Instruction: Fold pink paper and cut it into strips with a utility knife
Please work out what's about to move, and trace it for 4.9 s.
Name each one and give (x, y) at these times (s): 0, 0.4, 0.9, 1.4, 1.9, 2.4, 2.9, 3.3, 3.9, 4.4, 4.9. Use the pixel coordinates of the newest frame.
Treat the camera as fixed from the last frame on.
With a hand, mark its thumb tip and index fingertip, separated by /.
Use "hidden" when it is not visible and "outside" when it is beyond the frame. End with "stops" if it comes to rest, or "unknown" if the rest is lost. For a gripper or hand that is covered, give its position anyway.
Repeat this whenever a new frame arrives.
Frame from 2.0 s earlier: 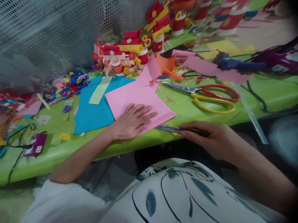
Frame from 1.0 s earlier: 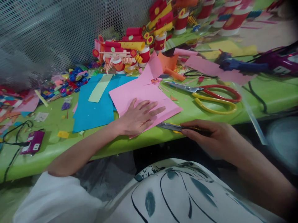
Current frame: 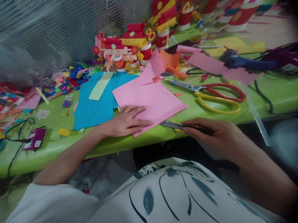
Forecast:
yellow utility knife: (181, 126) (179, 129) (172, 131) (166, 133) (162, 135) (160, 138) (159, 137) (158, 138) (159, 136) stops
left hand: (142, 130)/(151, 123) (142, 130)/(151, 123) (142, 129)/(152, 123) (143, 129)/(152, 118) (143, 129)/(152, 115) (144, 130)/(152, 115) (144, 129)/(153, 115) (144, 130)/(153, 115) (135, 134)/(143, 122) (137, 127)/(143, 120) (137, 126)/(142, 120)
right hand: (183, 129)/(181, 126) (181, 132)/(179, 128) (173, 135)/(173, 131) (166, 137)/(166, 133) (163, 139)/(162, 135) (160, 140)/(160, 136) (160, 141)/(160, 136) (158, 141)/(158, 136) (158, 138)/(159, 135) stops

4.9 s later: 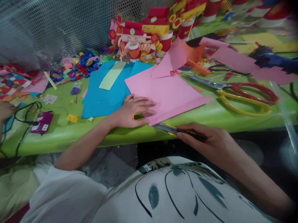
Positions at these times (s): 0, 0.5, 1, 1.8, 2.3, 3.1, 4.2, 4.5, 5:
large pink paper sheet: (163, 94) (163, 93) (162, 92) (174, 85) (172, 88) (169, 89) (164, 94) (161, 96) (161, 95)
yellow utility knife: (174, 130) (171, 133) (228, 125) (231, 101) (230, 102) (227, 102) (235, 87) (229, 88) (229, 88)
narrow pink paper strip: (181, 111) (181, 111) (181, 111) (175, 112) (124, 76) (122, 81) stops
left hand: (150, 120)/(155, 115) (150, 121)/(156, 115) (159, 122)/(154, 116) (160, 111)/(157, 109) (120, 87)/(117, 89) (139, 96)/(137, 92) (153, 123)/(152, 126) (151, 124)/(150, 126) (139, 122)/(138, 128)
right hand: (175, 133)/(173, 131) (174, 136)/(173, 133) (232, 126)/(226, 121) (239, 99)/(233, 97) (240, 102)/(234, 99) (235, 100)/(227, 98) (239, 89)/(244, 80) (201, 109)/(195, 107) (196, 106)/(195, 108)

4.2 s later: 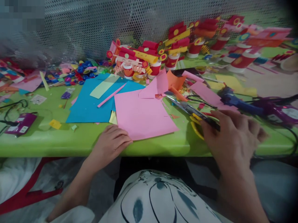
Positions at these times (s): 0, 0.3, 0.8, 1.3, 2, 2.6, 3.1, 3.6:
left hand: (131, 140)/(131, 142) (129, 141)/(128, 142) (119, 137)/(118, 142) (120, 137)/(118, 142) (123, 142)/(122, 138) (119, 137)/(119, 142) (119, 139)/(118, 142) (120, 145)/(132, 141)
right hand: (204, 120)/(209, 113) (172, 134)/(169, 130) (169, 129)/(170, 130) (168, 130)/(170, 130) (169, 130)/(170, 130) (172, 135)/(173, 132) (171, 136)/(173, 133) (177, 138)/(168, 136)

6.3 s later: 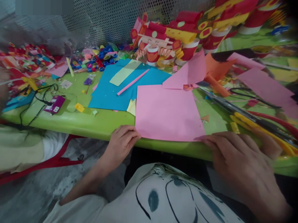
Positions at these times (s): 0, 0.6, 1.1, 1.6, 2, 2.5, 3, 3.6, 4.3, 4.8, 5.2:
left hand: (139, 135)/(140, 136) (138, 131)/(137, 135) (138, 131)/(135, 135) (136, 132)/(135, 136) (136, 134)/(134, 137) (136, 133)/(134, 137) (134, 132)/(133, 135) (139, 130)/(133, 133) (137, 131)/(133, 135) (139, 122)/(135, 129) (139, 123)/(136, 129)
right hand: (206, 144)/(205, 140) (203, 136)/(210, 142) (201, 139)/(208, 139) (202, 137)/(207, 138) (202, 137)/(208, 138) (203, 136)/(206, 137) (214, 150)/(189, 137) (208, 149)/(185, 137) (205, 151)/(185, 138) (203, 151)/(184, 135) (203, 151)/(184, 134)

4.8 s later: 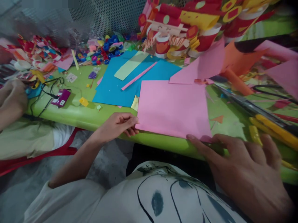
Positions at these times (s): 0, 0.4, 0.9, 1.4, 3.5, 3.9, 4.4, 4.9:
left hand: (143, 120)/(138, 127) (143, 121)/(139, 127) (147, 129)/(136, 131) (144, 128)/(136, 130) (152, 146)/(152, 131) (169, 152)/(169, 129) (163, 155)/(182, 132) (161, 157)/(186, 136)
right hand: (211, 154)/(191, 136) (211, 153)/(191, 135) (209, 154)/(191, 138) (208, 152)/(196, 134) (205, 150)/(192, 136) (214, 152)/(196, 139) (215, 149)/(195, 140) (228, 153)/(226, 139)

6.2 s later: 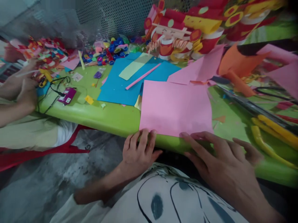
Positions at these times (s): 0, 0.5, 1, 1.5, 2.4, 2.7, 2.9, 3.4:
left hand: (160, 148)/(154, 131) (156, 144)/(152, 130) (140, 130)/(145, 131) (140, 127)/(144, 129) (143, 126)/(139, 129) (143, 126)/(138, 130) (142, 126)/(137, 123) (141, 128)/(150, 131)
right hand: (188, 150)/(185, 134) (190, 146)/(186, 133) (203, 139)/(190, 136) (198, 136)/(188, 132) (196, 130)/(197, 128) (195, 131)/(194, 129) (193, 132)/(196, 129) unknown

